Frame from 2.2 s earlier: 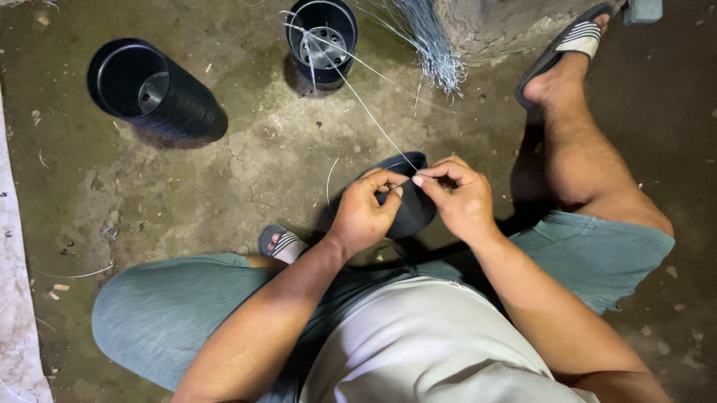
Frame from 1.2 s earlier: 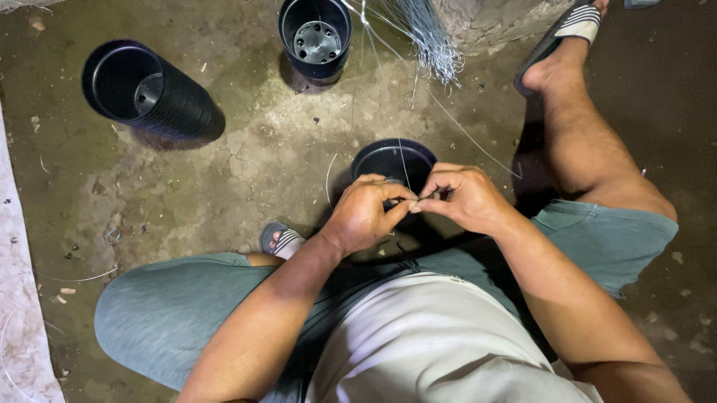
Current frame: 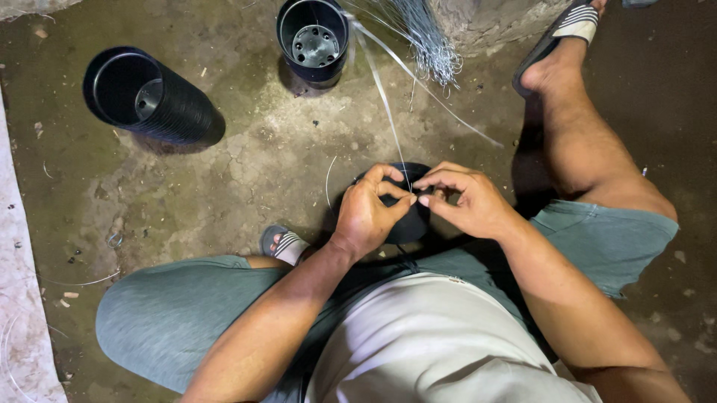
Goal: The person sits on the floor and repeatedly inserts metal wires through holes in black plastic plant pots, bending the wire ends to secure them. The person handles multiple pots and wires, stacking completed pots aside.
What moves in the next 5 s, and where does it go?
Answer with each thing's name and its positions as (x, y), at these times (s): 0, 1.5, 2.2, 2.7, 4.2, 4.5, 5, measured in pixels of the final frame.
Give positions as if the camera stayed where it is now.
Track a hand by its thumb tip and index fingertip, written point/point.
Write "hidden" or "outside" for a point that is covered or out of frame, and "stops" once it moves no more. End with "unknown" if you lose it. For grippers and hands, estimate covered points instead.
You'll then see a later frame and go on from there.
black plastic plant pot: (401, 204) (402, 233) (409, 229) (394, 224) (402, 189) (388, 202) (350, 147)
looped metal wire hanger: (384, 98) (381, 105) (399, 98) (388, 108) (394, 150) (405, 152) (327, 128)
left hand: (411, 199)/(398, 179) (418, 204)/(418, 202) (426, 207)/(426, 206) (371, 142)/(359, 133) (391, 156)/(402, 134) (396, 169)/(411, 148) (265, 116)/(217, 57)
right hand: (424, 203)/(419, 188) (413, 209)/(420, 208) (430, 234)/(429, 225) (420, 239)/(423, 235) (399, 242)/(397, 219) (404, 228)/(392, 205) (377, 190)/(357, 181)

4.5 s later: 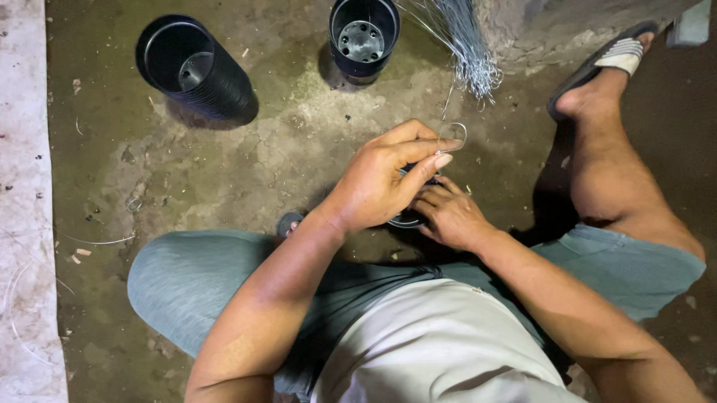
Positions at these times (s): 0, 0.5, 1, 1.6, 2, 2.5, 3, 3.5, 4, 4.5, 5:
black plastic plant pot: (410, 201) (382, 143) (359, 24) (354, 40) (350, 43) (360, 38) stops
looped metal wire hanger: (440, 151) (363, 121) outside hidden hidden hidden hidden hidden hidden hidden hidden
looped metal wire hanger: hidden hidden hidden hidden hidden hidden (466, 41) (489, 77) (494, 106) (393, 86) (372, 155)
left hand: (441, 161)/(456, 143) (328, 93)/(293, 31) (254, 69)/(209, 16) (261, 63)/(221, 12) (275, 72)/(245, 23) (289, 78)/(264, 40) (268, 67)/(245, 43) (321, 103)/(306, 74) (424, 159)/(417, 152) (419, 149)/(431, 145) (332, 96)/(347, 85)
right hand: (424, 229)/(414, 205) (404, 187)/(386, 176) (362, 69)/(356, 63) (356, 80)/(356, 71) (345, 83)/(353, 73) (356, 90)/(353, 62) (486, 90)/(490, 88) (519, 112)/(515, 107) (510, 160)/(506, 158) (435, 195)/(432, 201) (425, 237)/(427, 244)

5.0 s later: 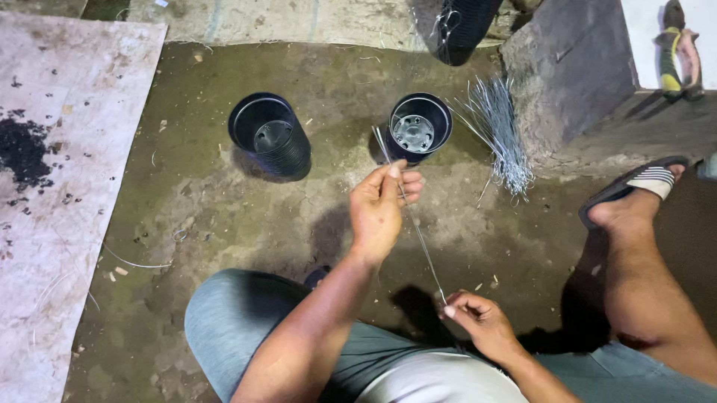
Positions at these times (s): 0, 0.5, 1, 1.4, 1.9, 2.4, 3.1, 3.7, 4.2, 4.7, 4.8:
looped metal wire hanger: (414, 224) (437, 186) (429, 238) (426, 241) (421, 242) (428, 240) (501, 214) (492, 213) (472, 184) (455, 237) (458, 232)
left hand: (394, 170)/(407, 163) (436, 195)/(443, 190) (470, 233)/(476, 233) (471, 229)/(476, 226) (472, 238)/(475, 230) (463, 233)/(465, 227) (452, 238)/(450, 230) (455, 228)/(457, 225) (455, 218)/(458, 218) (457, 221)/(456, 234) (458, 222)/(453, 230)
right hand: (449, 309)/(449, 317) (473, 254)/(468, 240) (486, 217)/(484, 217) (485, 220)/(483, 221) (492, 237)/(487, 229) (480, 232)/(486, 225) (590, 184)/(589, 178) (613, 192)/(618, 190) (615, 203)/(648, 192) (472, 254)/(471, 245) (492, 232)/(494, 221)

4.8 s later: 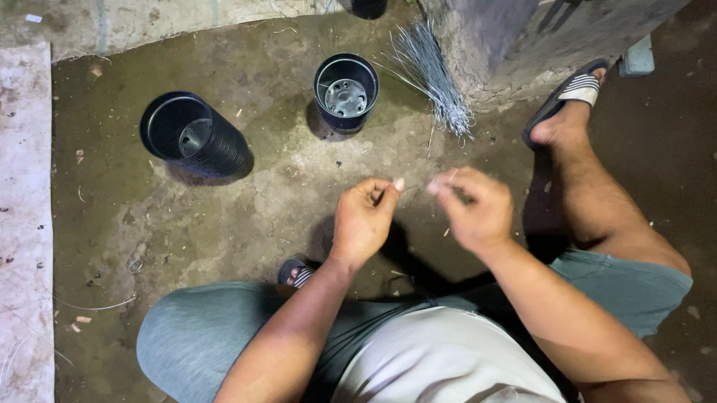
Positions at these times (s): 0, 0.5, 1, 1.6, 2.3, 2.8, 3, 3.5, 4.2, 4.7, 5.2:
looped metal wire hanger: (403, 196) (395, 224) (393, 225) (393, 228) (379, 230) (392, 222) (405, 217) (410, 207) (385, 192) (379, 186) (406, 171)
left hand: (402, 186)/(401, 196) (410, 186)/(414, 180) (409, 188)/(412, 183) (397, 182)/(391, 171) (398, 183)/(401, 177) (393, 181)/(397, 179) (392, 180)/(394, 177) (395, 177)/(395, 161) (365, 158)/(369, 159) (332, 136)/(336, 133) (377, 155)/(367, 141)
right hand: (433, 188)/(433, 177) (432, 170)/(423, 161) (425, 170)/(422, 162) (427, 167)/(422, 159) (423, 166)/(415, 149) (416, 167)/(408, 150) (417, 165)/(407, 149) (404, 177)/(401, 147) (401, 205)/(396, 199) (432, 236)/(431, 225) (434, 242)/(436, 234)

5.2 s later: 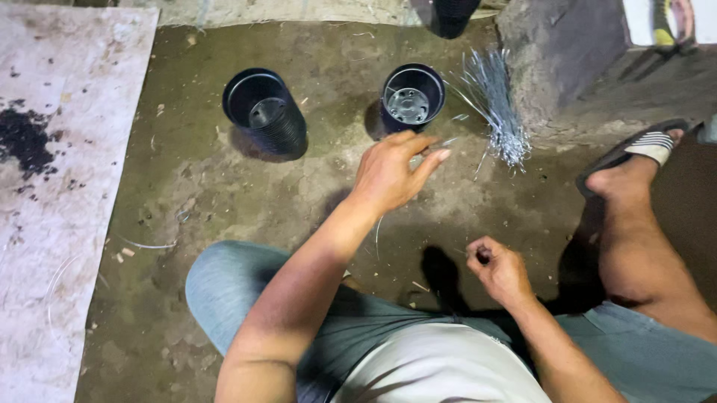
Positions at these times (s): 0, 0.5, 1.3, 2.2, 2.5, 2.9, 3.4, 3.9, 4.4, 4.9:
looped metal wire hanger: (459, 179) (499, 167) (517, 171) (625, 116) (643, 117) (638, 107) (617, 95) (508, 85) (457, 119) (425, 138)
black plastic plant pot: (257, 98) (254, 100) (248, 90) (504, 200) (509, 212) (503, 212) (502, 207) (486, 222) (486, 239) (482, 241)
left hand: (440, 154)/(432, 141) (290, 123)/(275, 112) (280, 105)/(277, 104) (457, 182)/(462, 180) (452, 191)/(458, 188) (449, 192)/(454, 189) (452, 194)/(456, 192) (455, 211)/(452, 206) (460, 229)/(468, 218) (466, 226)/(469, 221)
right hand: (468, 257)/(471, 249) (476, 255)/(478, 251) (474, 251)/(476, 247) (527, 205)/(537, 201) (530, 203)/(540, 199) (520, 204)/(529, 200) (517, 208)/(522, 201) (509, 214)/(508, 205) (492, 220)/(492, 211) (482, 225)/(485, 216)

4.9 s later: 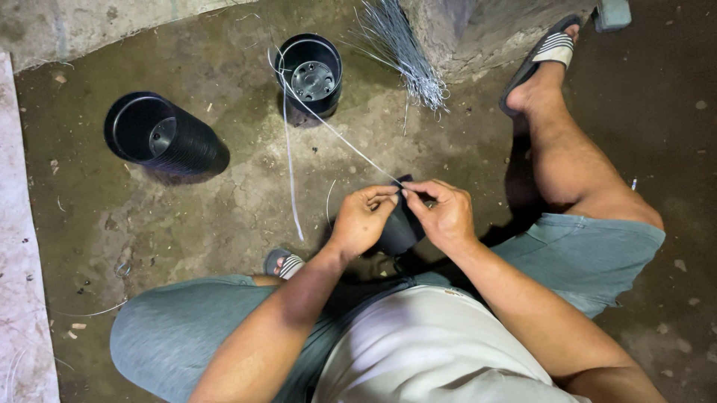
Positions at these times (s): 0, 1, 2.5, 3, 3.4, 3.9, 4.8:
looped metal wire hanger: (325, 123) (400, 142) (388, 133) (381, 114) (374, 114) (383, 123) (419, 142)
black plastic plant pot: (395, 218) (384, 223) (387, 222) (385, 232) (384, 240) (386, 254) (391, 255)
left hand: (396, 198)/(399, 191) (406, 213)/(406, 210) (398, 214)/(387, 203) (401, 222)/(396, 206) (397, 214)/(397, 216) (399, 218)/(396, 219) (411, 224)/(409, 222)
right hand: (407, 194)/(407, 184) (409, 221)/(411, 216) (409, 219)/(408, 205) (406, 214)/(405, 215) (407, 224)/(405, 221) (404, 235)/(410, 236) (412, 252)/(411, 247)

